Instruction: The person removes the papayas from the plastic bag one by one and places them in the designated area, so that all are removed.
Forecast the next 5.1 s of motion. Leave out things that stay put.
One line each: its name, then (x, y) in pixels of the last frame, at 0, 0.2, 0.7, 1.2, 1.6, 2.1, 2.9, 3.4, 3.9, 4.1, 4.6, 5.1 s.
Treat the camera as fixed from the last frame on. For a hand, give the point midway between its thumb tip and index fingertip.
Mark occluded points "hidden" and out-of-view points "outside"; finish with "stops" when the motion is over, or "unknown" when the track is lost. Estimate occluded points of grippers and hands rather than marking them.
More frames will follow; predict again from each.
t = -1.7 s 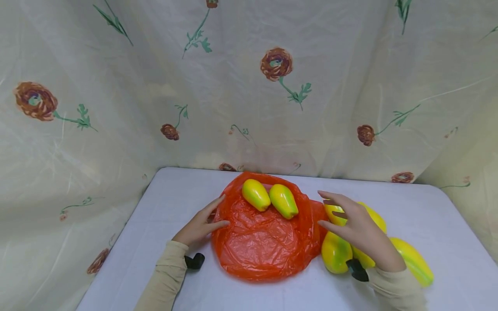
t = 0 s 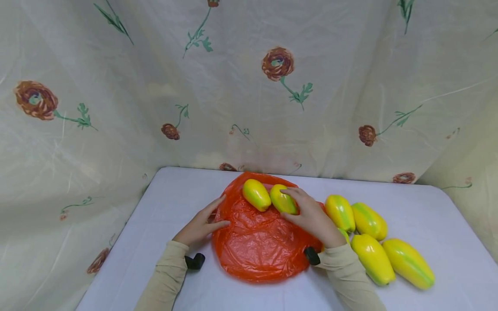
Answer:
yellow-green papaya: (284, 200) (284, 201) (282, 201) (280, 200) (280, 200) (283, 203) (283, 211) (284, 209) (285, 209) (287, 211) (293, 219) (303, 229)
right hand: (284, 199) (285, 200) (284, 204) (282, 206) (281, 207) (285, 207) (286, 208) (287, 207) (288, 206) (290, 208) (297, 216) (305, 227)

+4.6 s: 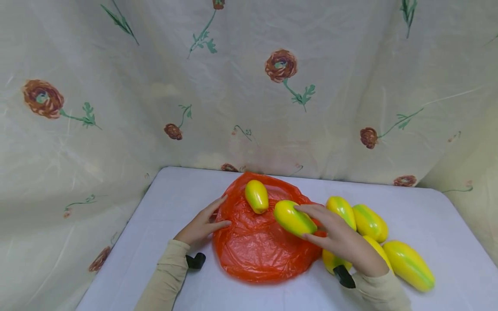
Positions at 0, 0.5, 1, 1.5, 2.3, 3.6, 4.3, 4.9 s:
yellow-green papaya: (295, 219) (304, 230) (314, 242) (324, 252) (331, 267) (328, 278) (332, 284) (333, 287)
right hand: (299, 217) (307, 228) (315, 239) (324, 250) (330, 268) (327, 277) stops

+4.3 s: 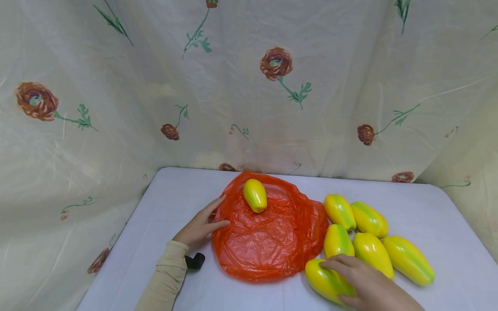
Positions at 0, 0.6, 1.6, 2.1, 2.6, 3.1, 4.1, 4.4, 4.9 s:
right hand: (326, 276) (326, 276) (317, 278) (320, 274) (319, 273) (316, 253) (290, 212) (280, 205) (268, 196)

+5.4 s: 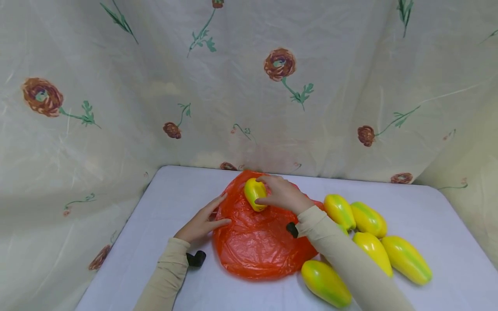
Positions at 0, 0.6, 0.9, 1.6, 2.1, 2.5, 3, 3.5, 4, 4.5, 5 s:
yellow-green papaya: (256, 194) (256, 195) (257, 194) (256, 194) (257, 195) (261, 198) (267, 205) (281, 219) (303, 233) (324, 247) (337, 256)
right hand: (261, 189) (255, 188) (257, 187) (257, 188) (259, 188) (262, 191) (269, 199) (280, 213) (301, 227) (321, 240) (333, 249)

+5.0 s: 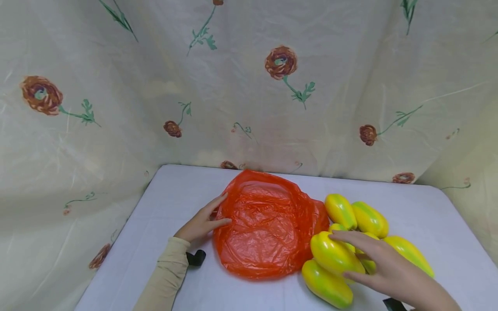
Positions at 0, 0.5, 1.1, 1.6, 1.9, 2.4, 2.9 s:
yellow-green papaya: (338, 257) (357, 274) (373, 289) (376, 296) (373, 295) (369, 292) (370, 292)
right hand: (333, 249) (352, 263) (367, 277) (366, 285) (362, 286) (359, 283) (360, 283)

